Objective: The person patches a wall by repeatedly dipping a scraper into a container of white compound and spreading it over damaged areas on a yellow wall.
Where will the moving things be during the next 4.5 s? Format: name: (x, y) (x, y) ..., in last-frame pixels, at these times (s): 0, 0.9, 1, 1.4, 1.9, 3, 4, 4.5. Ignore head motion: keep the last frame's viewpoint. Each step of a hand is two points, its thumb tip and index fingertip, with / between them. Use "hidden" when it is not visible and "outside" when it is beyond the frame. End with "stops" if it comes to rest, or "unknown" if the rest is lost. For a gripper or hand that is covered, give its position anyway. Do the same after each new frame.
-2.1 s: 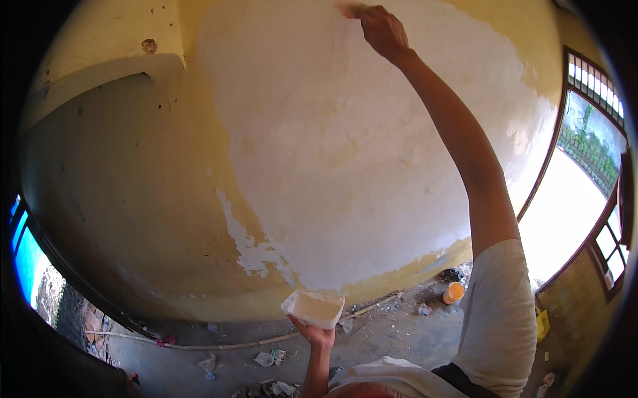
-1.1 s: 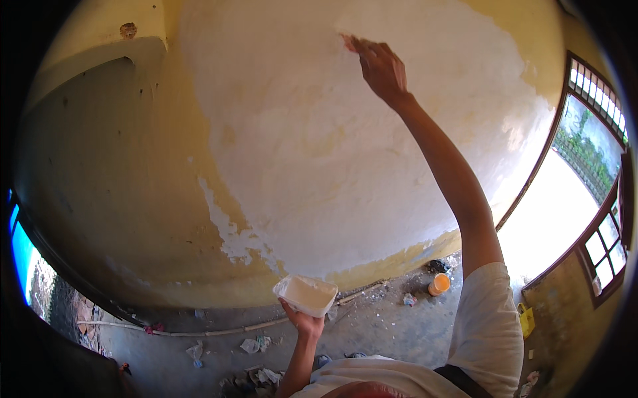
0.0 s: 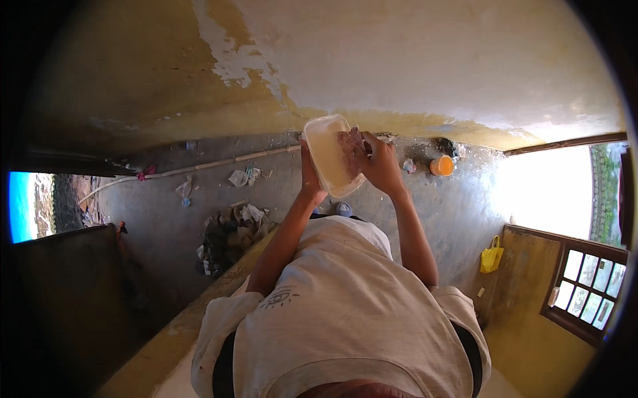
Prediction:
white plastic compound container: (332, 156) (370, 125) (379, 118) (396, 99) (390, 70) (308, 93) (296, 94) (289, 99)
red putty scraper: (349, 152) (387, 129) (399, 119) (436, 102) (427, 42) outside outside outside
left hand: (301, 140)/(336, 131) (348, 106)/(378, 105) (354, 99)/(386, 96) (375, 90)/(401, 82) (358, 64)/(383, 50) (280, 88)/(299, 73) (268, 90)/(288, 74) (260, 94)/(280, 79)
right hand: (359, 149)/(358, 141) (400, 140)/(393, 128) (411, 130)/(406, 118) (445, 111)/(447, 100) (437, 55)/(438, 41) outside outside outside

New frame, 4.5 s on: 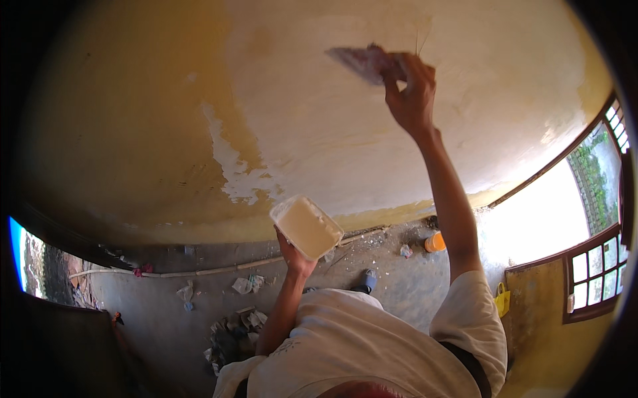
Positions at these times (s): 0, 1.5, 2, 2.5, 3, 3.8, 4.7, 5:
white plastic compound container: (307, 228) (346, 229) (352, 225) (330, 210) (304, 206) (284, 214) (280, 213) (279, 211)
red putty scraper: (365, 63) (364, 214) (369, 213) (353, 207) (402, 142) (353, 135) (462, 89) (443, 84)
left hand: (280, 225)/(295, 208) (315, 219)/(339, 212) (323, 213)/(351, 205) (302, 193)/(333, 191) (275, 187)/(307, 186) (258, 197)/(289, 195) (252, 197)/(284, 194) (253, 193)/(283, 191)
right hand: (386, 66)/(386, 58) (384, 216)/(385, 208) (379, 214)/(382, 213) (364, 215)/(361, 209) (408, 156)/(415, 151) (363, 145)/(359, 141) (478, 101)/(476, 96) (437, 98)/(449, 87)

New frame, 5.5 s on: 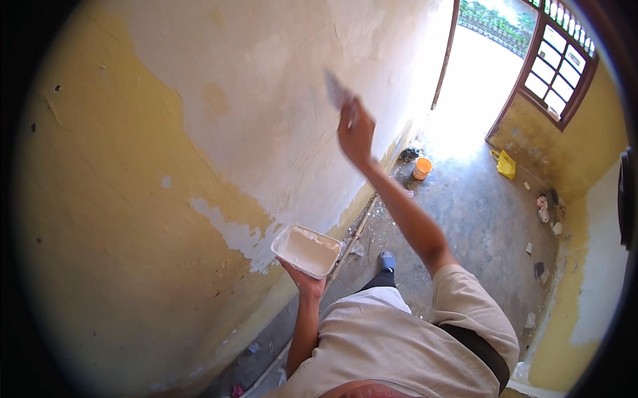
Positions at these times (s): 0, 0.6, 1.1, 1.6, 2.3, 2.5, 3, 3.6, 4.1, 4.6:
white plastic compound container: (307, 251) (310, 250) (310, 252) (309, 250) (318, 252) (320, 246) (323, 227) (309, 248) (308, 251) (313, 242)
red putty scraper: (337, 91) (276, 122) (262, 96) (349, 97) (324, 245) (339, 232) (350, 147) (298, 157) (298, 94) (367, 94)
left hand: (278, 256)/(295, 235) (278, 256)/(297, 234) (279, 258)/(298, 236) (278, 255)/(297, 235) (284, 256)/(305, 234) (287, 248)/(309, 225) (291, 233)/(311, 210) (279, 253)/(294, 231) (279, 255)/(294, 235) (284, 248)/(299, 227)
right hand: (345, 105)/(344, 95) (298, 144)/(290, 123) (281, 128)/(264, 100) (353, 100)/(352, 101) (328, 241)/(328, 237) (342, 226)/(338, 221) (366, 152)/(361, 147) (308, 165)/(306, 155) (305, 121)/(301, 104) (372, 105)/(370, 102)

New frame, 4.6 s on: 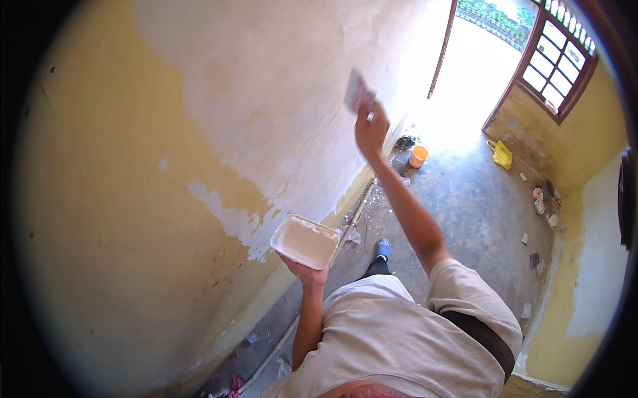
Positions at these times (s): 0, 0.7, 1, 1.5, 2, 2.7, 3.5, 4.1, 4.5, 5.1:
white plastic compound container: (306, 242) (317, 215) (322, 202) (344, 184) (362, 167) (347, 174) (332, 199) (336, 192) (347, 179) (355, 161)
red putty scraper: (358, 93) (346, 111) (346, 39) (359, 143) (378, 157) (379, 55) (363, 28) (348, 171) (361, 171) (383, 114)
left hand: (278, 249)/(292, 227) (289, 220)/(304, 200) (296, 206)/(309, 189) (319, 185)/(331, 170) (340, 163)/(357, 150) (322, 172)/(338, 159) (306, 200)/(322, 184) (307, 190)/(324, 176) (323, 173)/(344, 160) (331, 158)/(347, 146)
right hand: (362, 104)/(360, 101) (353, 123)/(351, 116) (349, 58)/(350, 48) (367, 145)/(368, 146) (383, 153)/(380, 150) (386, 64)/(385, 56) (365, 33)/(365, 32) (354, 170)/(354, 170) (367, 166)/(364, 163) (397, 119)/(392, 114)

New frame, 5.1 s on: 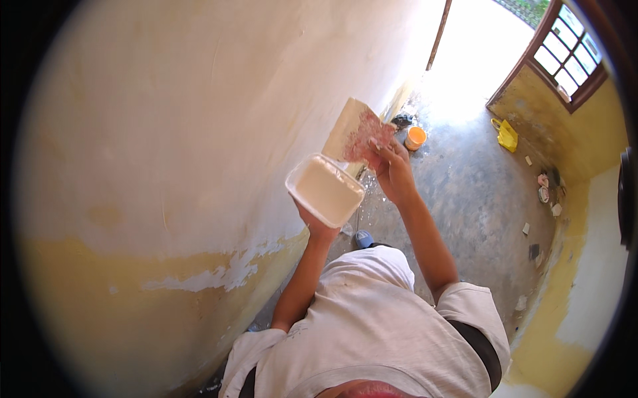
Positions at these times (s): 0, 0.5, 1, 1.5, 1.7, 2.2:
white plastic compound container: (325, 190) (315, 203) (314, 208) (310, 210) (314, 210) (314, 216)
red putty scraper: (357, 133) outside (377, 59) (379, 50) (377, 47) (371, 14)
left hand: (295, 190)/(315, 170) (283, 205)/(303, 184) (289, 211)/(302, 190) (326, 219)/(288, 200) (287, 218)/(297, 195) (282, 217)/(301, 197)
right hand: (375, 141)/(370, 131) (299, 28)/outside (385, 66)/(379, 63) (387, 54)/(383, 51) (384, 51)/(380, 50) (372, 14)/(372, 14)

